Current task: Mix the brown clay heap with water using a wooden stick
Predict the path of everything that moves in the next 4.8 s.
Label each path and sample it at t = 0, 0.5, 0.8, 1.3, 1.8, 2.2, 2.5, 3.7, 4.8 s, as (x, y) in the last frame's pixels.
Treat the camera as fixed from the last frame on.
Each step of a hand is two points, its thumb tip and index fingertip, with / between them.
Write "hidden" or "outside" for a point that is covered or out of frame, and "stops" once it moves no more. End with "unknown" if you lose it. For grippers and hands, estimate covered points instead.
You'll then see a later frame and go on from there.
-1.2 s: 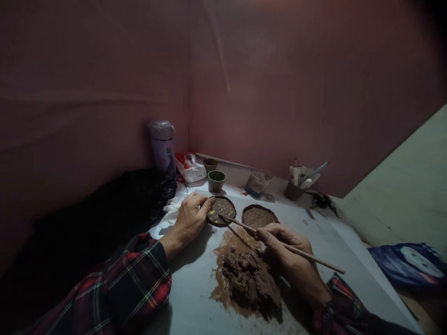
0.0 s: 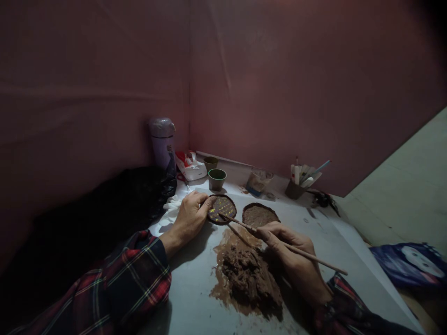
right hand: (262, 230)/(257, 237) (263, 232)/(257, 235) (263, 232)/(257, 237) (263, 231)/(258, 236) (263, 232)/(258, 238) (260, 233)/(255, 238) (262, 233)/(256, 235) (261, 234)/(255, 235) (268, 228)/(267, 232)

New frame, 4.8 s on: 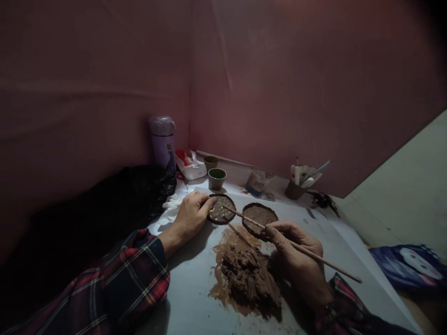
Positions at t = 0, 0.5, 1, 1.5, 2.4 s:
long wooden stick (thin brush): (291, 243) (295, 235) (296, 236) (308, 236) (311, 241)
left hand: (213, 198)/(211, 210) (213, 201)/(212, 206) (207, 201)/(212, 204) (211, 197)/(210, 204) (232, 216)/(238, 222)
right hand: (268, 227)/(267, 232) (281, 221)/(275, 223) (281, 221)/(275, 224) (318, 215)/(295, 230) (336, 218)/(306, 238)

